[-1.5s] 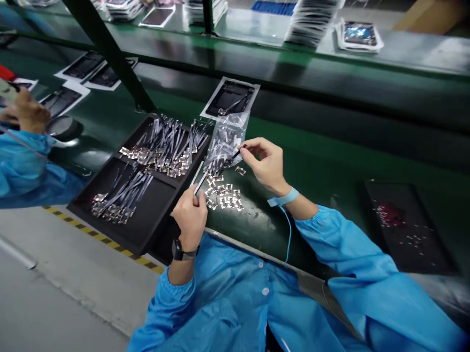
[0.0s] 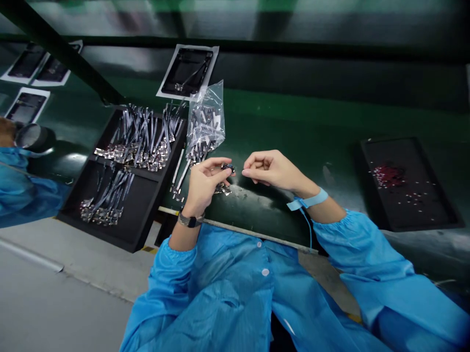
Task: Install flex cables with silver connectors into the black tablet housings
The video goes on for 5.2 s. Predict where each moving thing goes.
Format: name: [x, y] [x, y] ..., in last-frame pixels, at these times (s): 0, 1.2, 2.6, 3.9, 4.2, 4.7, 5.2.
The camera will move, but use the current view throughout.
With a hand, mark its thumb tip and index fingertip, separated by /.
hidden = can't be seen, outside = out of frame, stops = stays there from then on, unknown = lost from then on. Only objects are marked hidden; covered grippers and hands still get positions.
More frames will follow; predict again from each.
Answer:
thin flex cable: [245, 173] [252, 185] [251, 187] [243, 193] [237, 187] [181, 172] [183, 171]
small silver connector: [228, 170] [237, 190] [237, 193] [232, 199] [213, 192] [171, 189] [176, 191]
left hand: [233, 171]/[232, 164] [242, 194]/[242, 198] [240, 197]/[241, 203] [237, 201]/[233, 212] [212, 197]/[212, 195] [185, 188]/[178, 181] [224, 181]/[224, 170]
right hand: [241, 174]/[247, 175] [243, 191]/[247, 192] [244, 193]/[245, 193] [237, 199]/[237, 195] [247, 195]/[249, 189] [253, 177]/[250, 171] [248, 179]/[251, 182]

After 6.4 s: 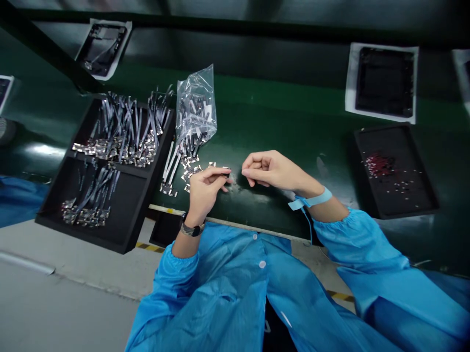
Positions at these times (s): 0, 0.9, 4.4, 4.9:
left hand: [228, 176]/[231, 172] [240, 186]/[237, 176] [97, 225]/[88, 227] unknown

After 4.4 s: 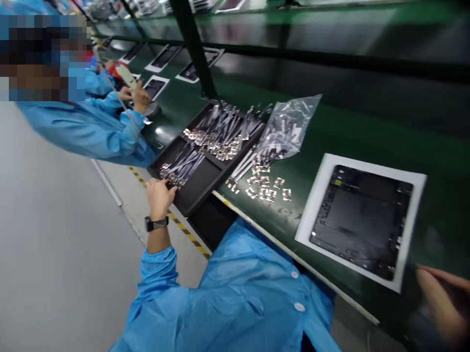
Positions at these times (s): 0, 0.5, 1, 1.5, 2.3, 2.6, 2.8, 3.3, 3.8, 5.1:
black tablet housing on white sheet: [361, 219] [361, 219] [361, 219] [361, 219] [361, 219] [361, 219] [361, 219] [361, 219] [361, 219] [359, 161]
flex cable with silver connector: hidden hidden [238, 175] [421, 207] [451, 233] [449, 234] [448, 233] [442, 234] [454, 236] [400, 172]

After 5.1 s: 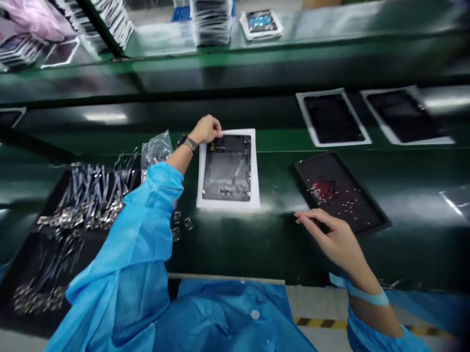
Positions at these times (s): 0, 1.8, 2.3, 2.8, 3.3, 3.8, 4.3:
black tablet housing on white sheet: [228, 168] [196, 127] stops
black tablet housing on white sheet: [333, 117] [253, 212] [255, 204] stops
flex cable with silver connector: [236, 175] hidden [206, 133] stops
left hand: [221, 136]/[221, 135] [72, 287]/[66, 288] unknown
right hand: [302, 218]/[296, 218] [282, 227]/[287, 224] [279, 220]/[277, 222] [275, 236]/[276, 239] [274, 240]/[275, 244] [276, 241]/[278, 246] [274, 240]/[274, 243]

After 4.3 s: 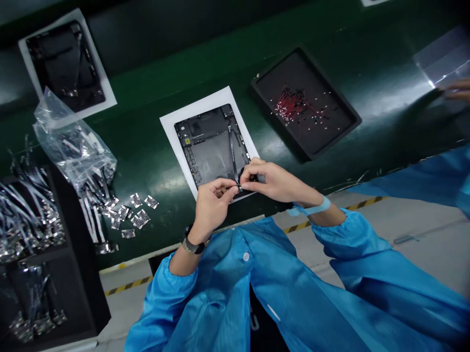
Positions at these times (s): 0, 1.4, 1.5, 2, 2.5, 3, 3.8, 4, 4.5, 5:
black tablet housing on white sheet: [212, 151] [153, 38] [148, 36] outside stops
flex cable with silver connector: [234, 158] [165, 39] [158, 34] outside stops
thin flex cable: hidden hidden hidden hidden hidden [90, 202] [154, 216] [165, 209] [168, 211] [169, 218]
small silver connector: hidden hidden hidden hidden hidden [120, 244] [149, 225] [151, 221] [156, 223] [160, 230]
left hand: [240, 188]/[238, 187] outside outside [126, 217]/[114, 207] [138, 219]/[137, 209] [119, 255]/[117, 239] [142, 229]/[142, 221] [155, 228]/[140, 214] [157, 227]/[154, 220] [161, 233]/[159, 230]
right hand: [243, 186]/[244, 189] [274, 172]/[271, 173] [271, 172]/[269, 173] [178, 177]/[172, 176] [108, 200]/[107, 200] [77, 214]/[92, 212] [137, 237]/[156, 221] [141, 240]/[157, 225] [150, 229]/[160, 223] [151, 236]/[167, 230]

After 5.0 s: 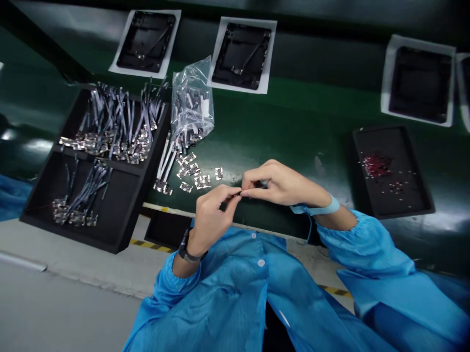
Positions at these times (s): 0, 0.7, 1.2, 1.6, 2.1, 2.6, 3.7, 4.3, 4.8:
black tablet housing on white sheet: [420, 83] [420, 83] [420, 83] [420, 83] [420, 83] [420, 83] [420, 83] [363, 57] [348, 71]
thin flex cable: [251, 190] [167, 170] [164, 167] stops
small silver connector: [237, 195] [159, 192] stops
thin flex cable: hidden hidden [173, 147] [218, 132] [252, 179] [256, 179] [257, 187] [261, 169] [236, 171]
small silver connector: hidden hidden hidden [218, 171] [235, 179] [241, 184] [242, 192] [224, 175] [210, 182]
left hand: [240, 197]/[245, 193] [164, 189]/[157, 184] [220, 179]/[219, 169] [221, 175]/[224, 168] [240, 182]/[237, 179] [242, 187]/[242, 180] [242, 196]/[246, 181] [226, 179]/[222, 179] [212, 184]/[204, 176]
right hand: [242, 194]/[251, 197] [217, 154]/[213, 154] [177, 147]/[180, 153] [203, 73]/[207, 83] [242, 186]/[244, 186] [244, 187]/[246, 185] [249, 193]/[258, 194] [394, 59]/[394, 76] unknown

